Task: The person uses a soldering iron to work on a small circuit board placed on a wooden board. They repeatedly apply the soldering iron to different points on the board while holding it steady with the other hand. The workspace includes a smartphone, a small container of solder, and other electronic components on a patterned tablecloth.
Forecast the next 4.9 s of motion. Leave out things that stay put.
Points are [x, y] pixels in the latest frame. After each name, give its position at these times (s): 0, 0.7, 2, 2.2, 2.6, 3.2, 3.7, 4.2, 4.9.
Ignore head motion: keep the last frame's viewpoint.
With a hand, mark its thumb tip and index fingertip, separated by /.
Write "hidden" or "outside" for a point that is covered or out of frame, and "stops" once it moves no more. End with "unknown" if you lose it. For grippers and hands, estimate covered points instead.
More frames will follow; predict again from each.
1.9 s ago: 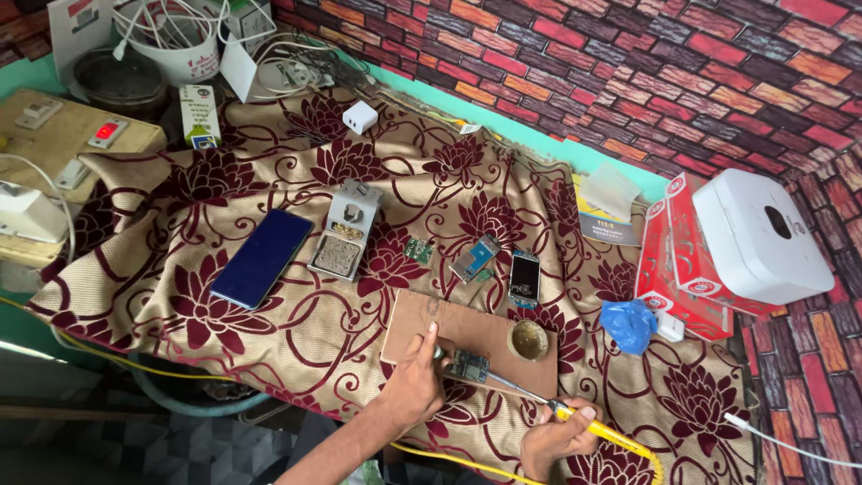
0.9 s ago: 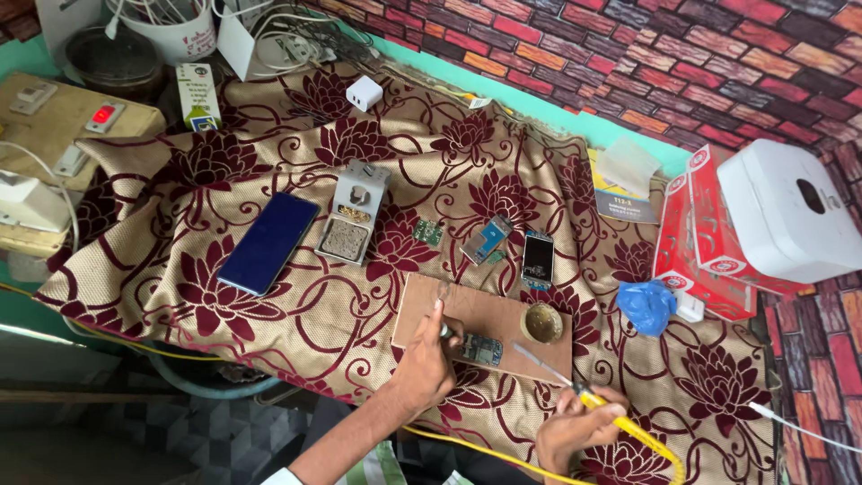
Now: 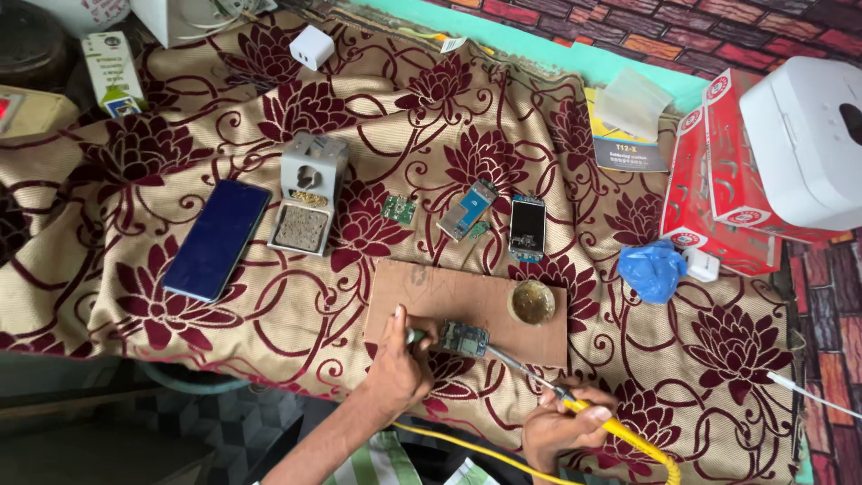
yellow soldering iron: [583, 408] [569, 412] [590, 398] [586, 400] [583, 396] [583, 395] [603, 374] [594, 374] [592, 375]
right hand: [604, 410]/[575, 396] [575, 399]/[557, 392] [608, 399]/[576, 383] [613, 401]/[581, 388] [609, 394]/[578, 385] [610, 395]/[579, 389] [627, 380]/[609, 363] [611, 373]/[595, 360] [609, 374]/[592, 362]

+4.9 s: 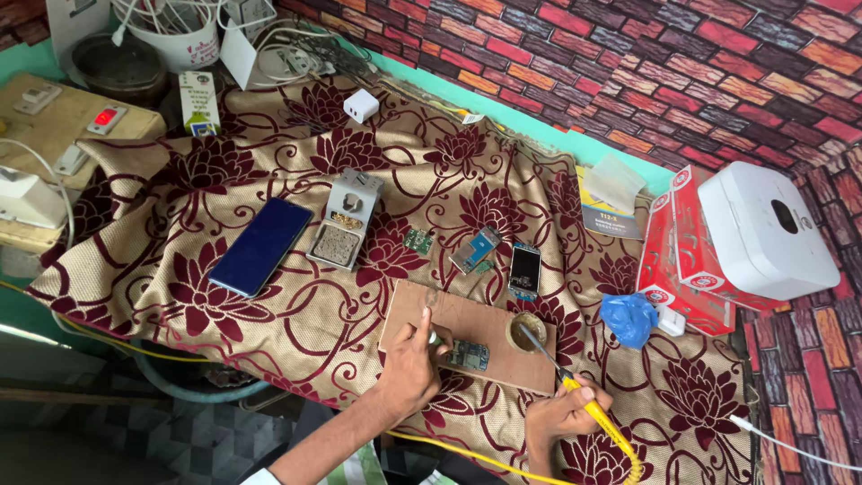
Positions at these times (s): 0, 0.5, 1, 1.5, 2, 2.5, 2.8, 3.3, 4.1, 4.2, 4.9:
yellow soldering iron: [578, 392] [591, 392] [578, 384] [595, 399] [581, 438] [582, 409] [570, 407] [565, 404] [566, 401] [567, 404] [569, 408]
right hand: [592, 389]/[577, 382] [600, 400]/[594, 381] [589, 392]/[578, 372] [606, 407]/[608, 390] [594, 452]/[598, 432] [600, 411]/[583, 394] [584, 405]/[570, 391] stops

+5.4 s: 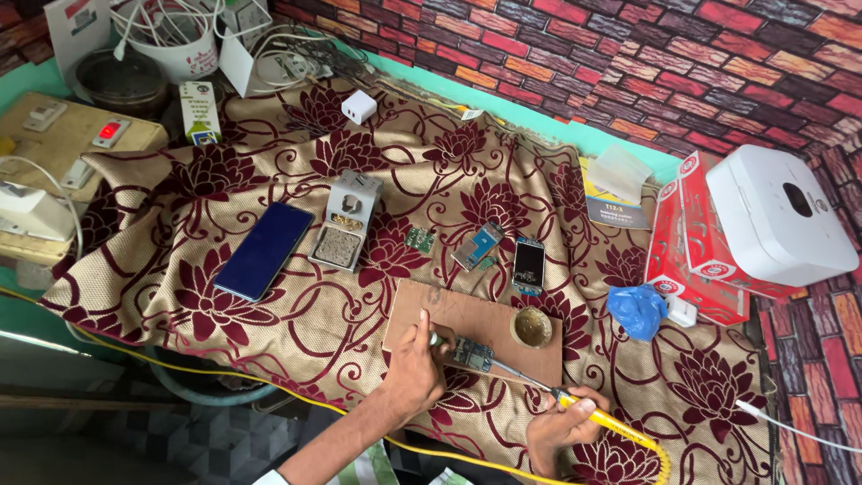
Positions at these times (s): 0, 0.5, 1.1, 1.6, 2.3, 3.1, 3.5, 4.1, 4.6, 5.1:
yellow soldering iron: [575, 404] [573, 405] [568, 400] [586, 407] [578, 401] [568, 400] [587, 401] [584, 459] [566, 439] [586, 416]
left hand: [438, 361]/[431, 315] [436, 359]/[427, 312] [439, 358]/[429, 310] [438, 362]/[424, 306] [436, 350]/[427, 305] [439, 356]/[428, 303] [442, 340]/[430, 302] stops
right hand: [590, 399]/[576, 391] [590, 400]/[574, 392] [585, 395]/[571, 386] [610, 404]/[586, 393] [599, 394]/[579, 391] [585, 391]/[570, 390] [607, 398]/[589, 394] [572, 467]/[589, 447] [574, 453]/[571, 434] [608, 417]/[586, 410]

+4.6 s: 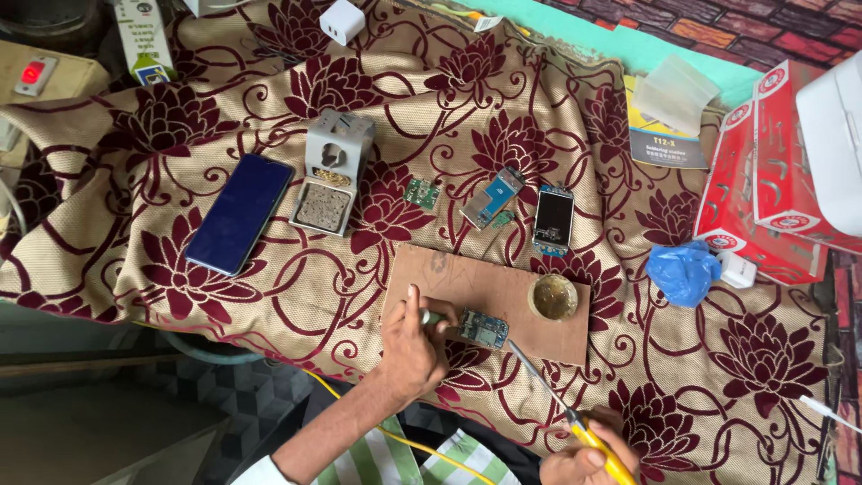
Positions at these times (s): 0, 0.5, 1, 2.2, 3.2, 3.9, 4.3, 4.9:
yellow soldering iron: [587, 436] [612, 404] [606, 398] [603, 393] [586, 393] [589, 368] [576, 365] [592, 395]
small green-handled tool: [428, 317] [431, 318] [431, 320] [433, 319] [438, 309] [438, 315] [438, 329] [446, 337]
left hand: [441, 320]/[416, 287] [444, 321]/[419, 289] [444, 319]/[418, 288] [441, 329]/[425, 286] [438, 340]/[432, 285] [439, 343]/[425, 285] [440, 351]/[427, 301] [458, 338]/[433, 293]
right hand: [597, 456]/[594, 429] [640, 409]/[613, 396] [627, 405]/[603, 389] [618, 392]/[601, 383] [592, 388]/[587, 376] [567, 349]/[574, 364] [554, 362]/[565, 351] [575, 398]/[572, 382]

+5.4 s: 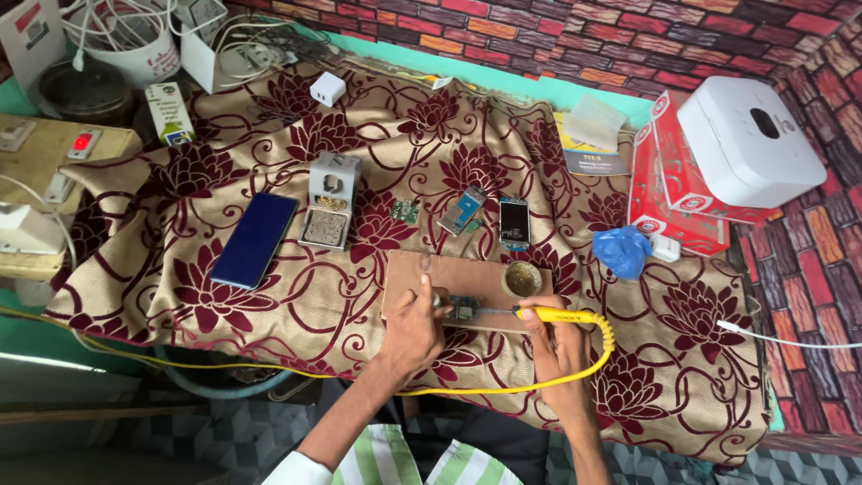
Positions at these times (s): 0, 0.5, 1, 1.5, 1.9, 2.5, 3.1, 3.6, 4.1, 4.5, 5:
yellow soldering iron: [541, 314] [532, 321] [582, 334] [563, 343] [557, 339] [557, 341] [560, 343] [560, 338] stops
small green-handled tool: [436, 300] [430, 290] [421, 285] [421, 285] [421, 286] [421, 289] [421, 285] stops
left hand: [435, 321]/[428, 274] [431, 303]/[417, 264] [426, 295]/[411, 255] [429, 294]/[412, 257] [427, 299]/[412, 258] [424, 307]/[407, 260] [425, 307]/[410, 257] [428, 298]/[414, 255] [425, 299]/[411, 255] [428, 313]/[414, 259] [424, 304]/[410, 254]
right hand: [528, 314]/[524, 308] [519, 318]/[521, 313] [601, 337]/[582, 327] [580, 343]/[563, 337] [568, 333]/[552, 331] [570, 335]/[554, 334] [574, 336]/[557, 335] [573, 334]/[555, 330] [574, 327]/[557, 326] [573, 324]/[556, 323] [569, 326]/[552, 329]

